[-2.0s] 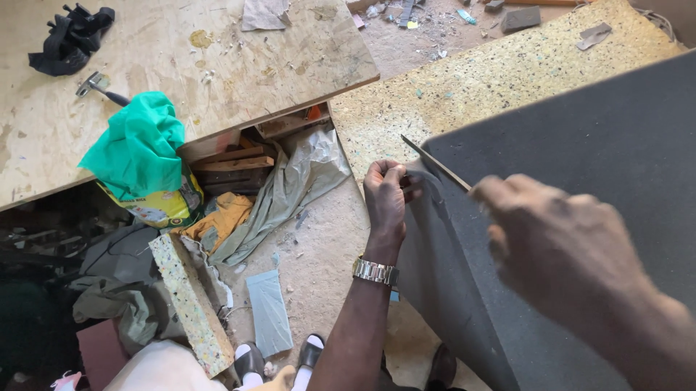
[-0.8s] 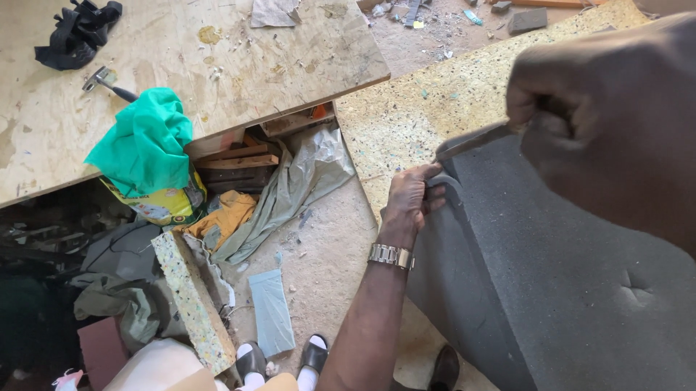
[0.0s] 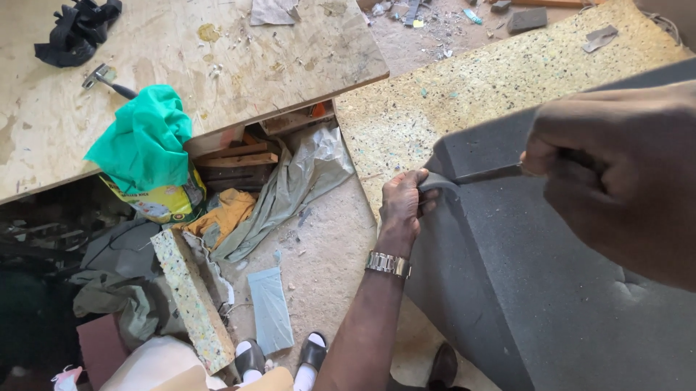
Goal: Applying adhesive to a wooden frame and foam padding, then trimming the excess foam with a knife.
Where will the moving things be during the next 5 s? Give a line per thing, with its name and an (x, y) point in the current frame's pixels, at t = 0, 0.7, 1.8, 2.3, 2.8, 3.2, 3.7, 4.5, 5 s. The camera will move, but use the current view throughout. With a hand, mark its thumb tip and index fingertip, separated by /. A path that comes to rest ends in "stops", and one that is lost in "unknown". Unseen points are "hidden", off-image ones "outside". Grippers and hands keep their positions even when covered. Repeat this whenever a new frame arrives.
long knife with wrapped handle: (509, 172) (487, 200) (508, 243) (590, 127) (509, 233) (497, 256) (555, 291) (517, 229) (521, 212)
thin dark grey foam strip: (440, 182) (437, 192) (440, 213) (444, 194) (450, 214) (437, 230) (426, 239) (442, 216) (436, 220)
left hand: (426, 170)/(426, 173) (411, 179)/(417, 180) (401, 196)/(404, 195) (365, 206)/(389, 206) (485, 247)/(462, 240) (471, 250)/(465, 251) (463, 252)/(464, 252) (470, 254)/(454, 247) (466, 254)/(449, 250)
right hand: (542, 150)/(540, 181) (527, 199)/(523, 219) (550, 233)/(546, 256) (679, 194)/(656, 180) (530, 312)/(527, 272) (526, 348)/(517, 290) (618, 335)/(624, 319) (528, 212)/(512, 199) (519, 176)/(518, 194)

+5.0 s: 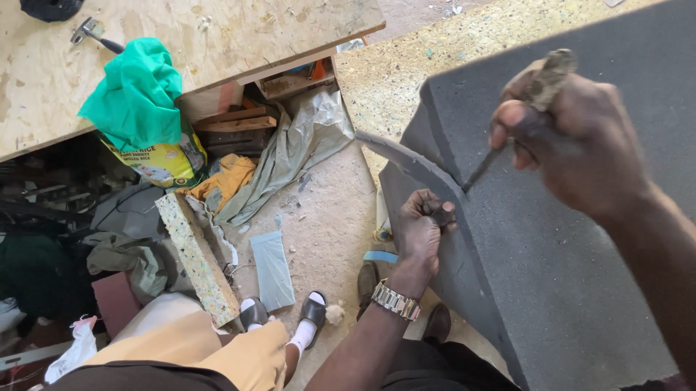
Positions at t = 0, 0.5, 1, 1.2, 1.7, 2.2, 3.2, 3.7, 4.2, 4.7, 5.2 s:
long knife with wrapped handle: (500, 147) (486, 148) (509, 189) (515, 199) (518, 226) (532, 248) (531, 279) (542, 311) (568, 230) (594, 147) (533, 149)
thin dark grey foam strip: (426, 174) (428, 175) (427, 175) (425, 177) (428, 185) (432, 193) (431, 203) (428, 209) (337, 185) (351, 264) (351, 264)
left hand: (454, 206)/(436, 201) (450, 206)/(435, 202) (445, 215)/(435, 204) (447, 209)/(435, 205) (445, 214)/(435, 205) (442, 220)/(431, 208) (436, 214)/(424, 210) (424, 215)/(415, 210) (333, 204)/(320, 175) (513, 225)/(447, 191) (471, 77)/(411, 73)
right hand: (500, 107)/(499, 127) (479, 121)/(478, 142) (508, 155)/(507, 186) (521, 168)/(515, 194) (528, 192)/(521, 216) (546, 220)/(540, 243) (543, 265)/(537, 281) (553, 287)/(562, 312) unknown

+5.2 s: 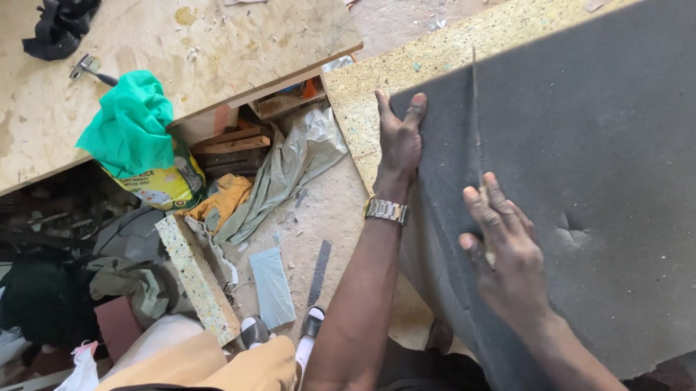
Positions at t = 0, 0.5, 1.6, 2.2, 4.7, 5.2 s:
long knife with wrapped handle: (478, 157) (502, 149) (412, 122) (409, 128) hidden hidden
left hand: (420, 93)/(374, 91) (411, 95)/(396, 85) (392, 102)/(391, 97) (386, 103)/(389, 106) (383, 106)/(380, 105) (382, 107)/(387, 108)
right hand: (465, 234)/(470, 188) (496, 222)/(501, 177) (434, 182)/(423, 141) (431, 184)/(418, 144) unknown

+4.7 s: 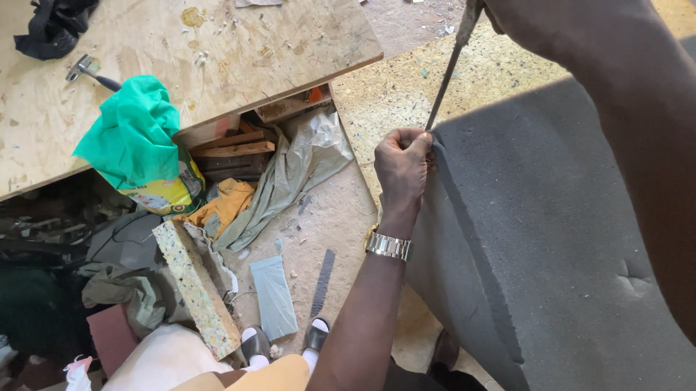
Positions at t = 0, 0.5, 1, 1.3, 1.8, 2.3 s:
long knife with wrapped handle: hidden hidden (453, 68) (448, 87) (467, 89) (460, 84)
left hand: (428, 137)/(423, 134) (426, 137)/(430, 138) (420, 134)/(423, 138) (418, 136)/(421, 143) (404, 150)/(410, 154) (422, 143)/(426, 141)

